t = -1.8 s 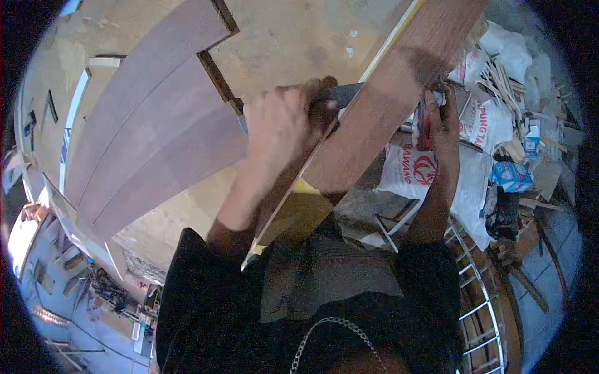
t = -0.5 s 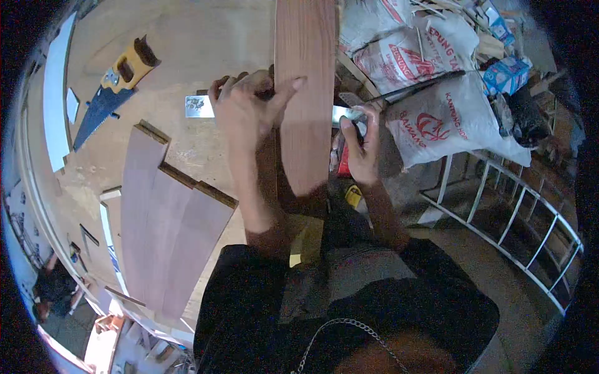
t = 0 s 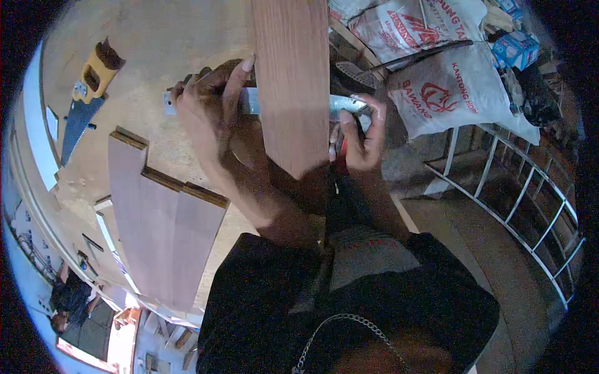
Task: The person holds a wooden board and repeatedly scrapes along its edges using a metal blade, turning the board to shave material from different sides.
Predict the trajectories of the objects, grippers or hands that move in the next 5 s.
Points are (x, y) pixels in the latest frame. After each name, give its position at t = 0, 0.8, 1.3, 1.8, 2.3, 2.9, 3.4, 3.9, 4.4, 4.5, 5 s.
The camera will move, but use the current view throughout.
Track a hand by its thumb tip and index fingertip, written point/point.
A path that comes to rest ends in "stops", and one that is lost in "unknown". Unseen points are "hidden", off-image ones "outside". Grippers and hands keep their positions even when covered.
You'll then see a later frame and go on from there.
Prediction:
metal try square with red handle: (339, 107) (251, 110) (408, 54) (341, 102) (306, 74) (319, 105) (324, 116) (254, 133) (260, 137) stops
long brown wood veneer strip: (293, 84) (287, 80) (287, 80) (287, 80) (244, 97) (259, 84) (254, 102) (241, 130) (227, 130) (227, 127) (233, 139)
left hand: (248, 66)/(236, 73) (188, 80)/(189, 94) (187, 74)/(174, 72) (241, 68)/(226, 65) (226, 76)/(213, 76) (222, 91)/(214, 96) (231, 91)/(225, 106) (231, 142)/(228, 137) (227, 156)/(229, 147) (228, 160)/(230, 150) (227, 159)/(232, 152)
right hand: (343, 117)/(355, 101) (352, 97)/(358, 78) (423, 82)/(433, 74) (375, 105)/(385, 91) (340, 69)/(345, 53) (338, 106)/(349, 88) (340, 115)/(351, 95) (334, 79)/(341, 53) (334, 65)/(337, 38) (331, 64)/(331, 35) (328, 61)/(335, 37)

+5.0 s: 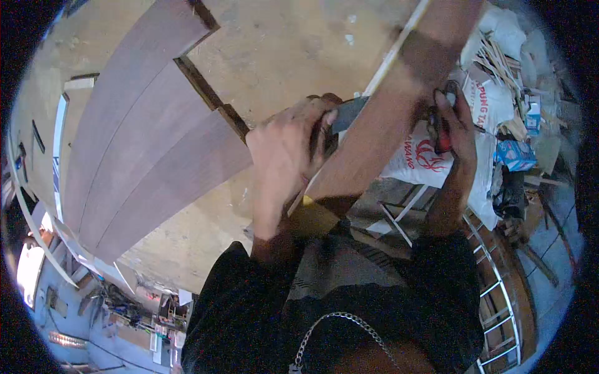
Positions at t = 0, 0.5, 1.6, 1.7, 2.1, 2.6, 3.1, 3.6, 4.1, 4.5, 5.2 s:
metal try square with red handle: (348, 112) (430, 141) (424, 151) (426, 149) (418, 149) (418, 145) (418, 136) (352, 109) (357, 123) (430, 134) (417, 146)
long brown wood veneer strip: (398, 103) (453, 137) (447, 131) (441, 127) (447, 123) (459, 119) (442, 97) (410, 82) (409, 95) (439, 106) (455, 108)
left hand: (338, 111)/(338, 107) (417, 92)/(394, 80) (425, 99)/(401, 87) (421, 94)/(399, 84) (423, 96)/(399, 86) (426, 81)/(403, 72) (382, 64)/(363, 63) (347, 88)/(334, 93) (343, 117)/(332, 121) (398, 78)/(375, 64) (429, 69)/(402, 53)
right hand: (437, 94)/(439, 79) (430, 147)/(427, 142) (422, 142)/(417, 147) (424, 147)/(419, 152) (413, 153)/(411, 157) (415, 154)/(414, 155) (431, 140)/(436, 133) (432, 106)/(434, 98) (442, 105)/(448, 87) (432, 136)/(437, 123) (416, 154)/(420, 145)

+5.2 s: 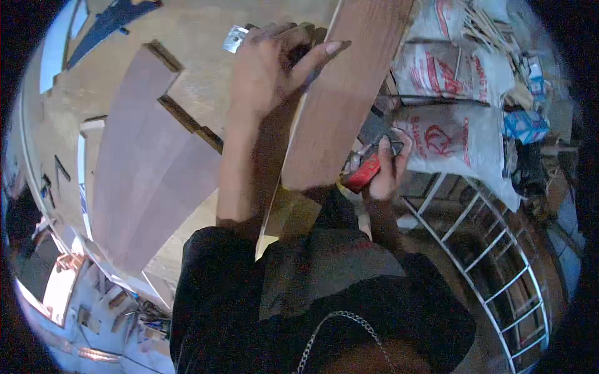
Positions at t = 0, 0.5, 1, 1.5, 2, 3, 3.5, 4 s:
metal try square with red handle: (374, 129) (381, 84) (403, 80) (331, 5) (413, 81) (397, 77) (375, 104) (377, 134)
long brown wood veneer strip: (346, 79) (356, 26) outside outside hidden outside outside (232, 16)
left hand: (345, 50)/(322, 45) (342, 160)/(274, 104) (347, 146)/(320, 66) (394, 31)/outside (410, 25)/outside (397, 17)/outside (378, 17)/outside (347, 13)/outside
right hand: (387, 138)/(393, 129) (400, 102)/(401, 96) (413, 96)/(432, 83) (400, 97)/(409, 80) (411, 92)/(424, 76) (405, 94)/(420, 89) (393, 144)/(408, 138) (423, 160)/(433, 158)

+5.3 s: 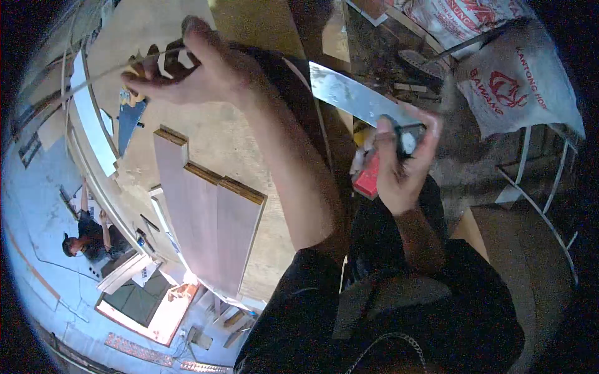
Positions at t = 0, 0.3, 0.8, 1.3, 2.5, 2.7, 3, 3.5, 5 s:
metal try square with red handle: (351, 97) (395, 136) hidden (337, 19) (284, 91) (282, 103) (271, 128) (309, 10) (320, 76)
long brown wood veneer strip: (131, 64) (133, 40) (160, 11) outside (300, 40) stops
left hand: (179, 18)/(130, 61) (205, 6)/(140, 43) outside/(127, 53) outside/(161, 4) (246, 115)/(248, 116) (229, 126)/(238, 124) (236, 149)/(245, 141) (246, 113)/(252, 109) (241, 138)/(247, 132)
right hand: (386, 121)/(409, 107) (455, 208)/(464, 202) unknown

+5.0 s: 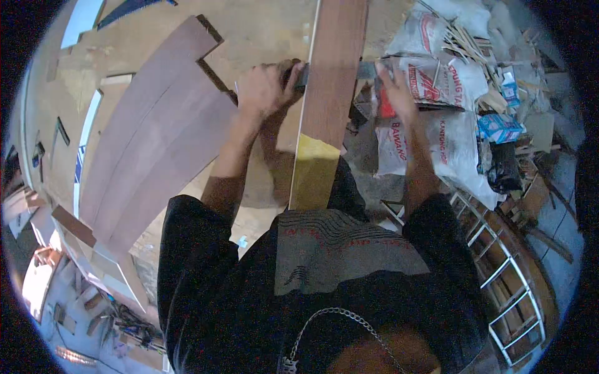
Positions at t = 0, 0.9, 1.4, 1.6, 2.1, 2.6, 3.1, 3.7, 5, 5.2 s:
metal try square with red handle: (365, 71) (358, 79) (361, 75) (372, 58) (313, 74) (311, 84) (313, 80) (372, 74) (368, 71) (377, 49)
long brown wood veneer strip: (333, 65) (329, 48) (331, 56) (343, 59) (343, 59) (343, 59) (343, 59) (352, 41) (346, 42) (346, 42)
left hand: (302, 68)/(289, 68) (315, 46)/(292, 53) (303, 56)/(298, 57) (304, 64)/(300, 62) (300, 70)/(294, 75) (300, 77)/(295, 85) (303, 73)/(292, 83) (330, 28)/(317, 9) (281, 56)/(270, 61) (286, 58)/(277, 62)
right hand: (376, 64)/(387, 56) (370, 79)/(368, 79) (376, 78)/(378, 71) (384, 51)/(385, 44) (376, 45)/(379, 42) (371, 50)/(376, 46) (378, 53)/(382, 48) (378, 80)/(384, 81) (379, 69)/(385, 68) (389, 51)/(390, 50)

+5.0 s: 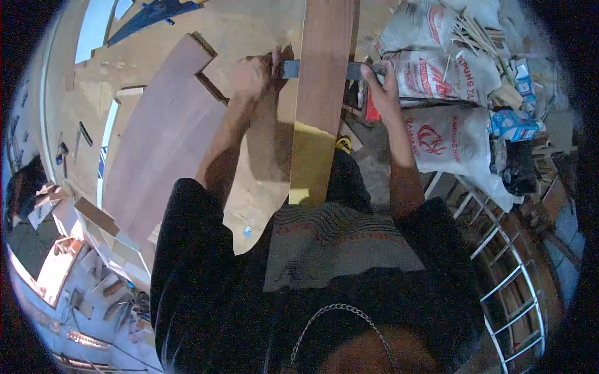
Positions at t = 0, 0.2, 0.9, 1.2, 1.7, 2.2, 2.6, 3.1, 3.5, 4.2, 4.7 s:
metal try square with red handle: (354, 71) (360, 48) (303, 80) (302, 84) (356, 65) (366, 70) (366, 73) (366, 75) (369, 92) (372, 76) (376, 74)
long brown wood veneer strip: (325, 56) (325, 56) (325, 56) (325, 56) (325, 56) (336, 32) (343, 34) outside (354, 23) (352, 37) (352, 37)
left hand: (269, 64)/(262, 68) (273, 66)/(266, 70) (282, 83)/(278, 85) (279, 86)/(277, 91) (278, 54)/(272, 50) (321, 23)/(303, 9) (347, 28)/(327, 17) (331, 11)/(322, 25) (333, 16)/(331, 25) outside/(436, 363) outside
right hand: (364, 68)/(373, 67) (372, 49)/(377, 47) (358, 25)/(369, 36) (360, 32)/(371, 37) (373, 59)/(379, 62) (381, 72)/(378, 74) (370, 76)/(376, 72) (371, 80)/(376, 73) (374, 102)/(377, 94) (381, 86)/(385, 79) (383, 81)/(389, 75)

